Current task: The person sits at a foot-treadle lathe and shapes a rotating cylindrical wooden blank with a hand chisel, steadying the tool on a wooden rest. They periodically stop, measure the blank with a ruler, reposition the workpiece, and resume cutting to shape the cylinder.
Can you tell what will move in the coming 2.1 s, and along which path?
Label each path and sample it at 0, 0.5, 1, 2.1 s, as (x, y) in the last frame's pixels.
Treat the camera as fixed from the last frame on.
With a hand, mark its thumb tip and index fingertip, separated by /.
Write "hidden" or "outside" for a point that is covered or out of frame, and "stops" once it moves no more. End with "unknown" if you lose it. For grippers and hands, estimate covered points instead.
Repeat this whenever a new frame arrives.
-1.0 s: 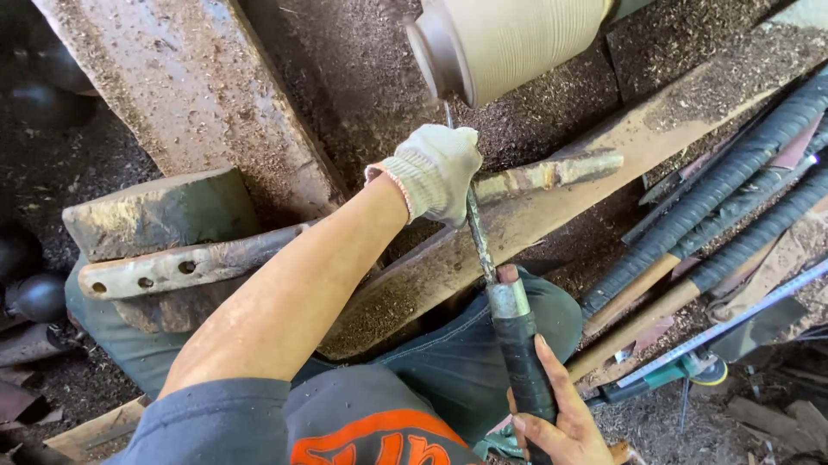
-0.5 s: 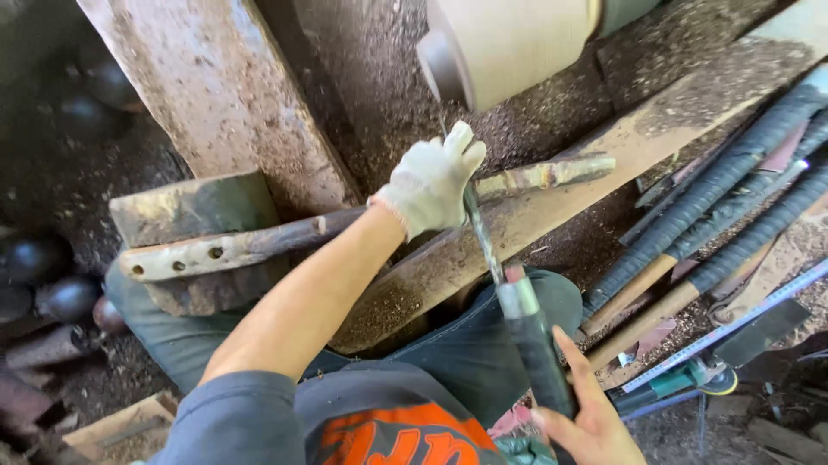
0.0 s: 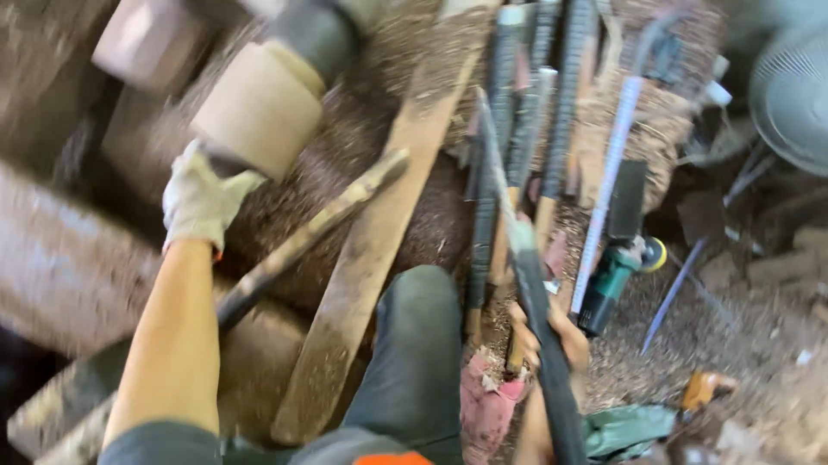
long chisel with black-wrapped handle: (538, 307) (477, 210) stops
long metal ruler: (605, 194) (605, 194) (620, 129) outside
left hand: (257, 179)/(198, 140) (238, 213)/(179, 184) unknown
right hand: (557, 314)/(524, 292) (480, 224)/(465, 215) (581, 245)/(583, 245) (300, 151)/(294, 146)

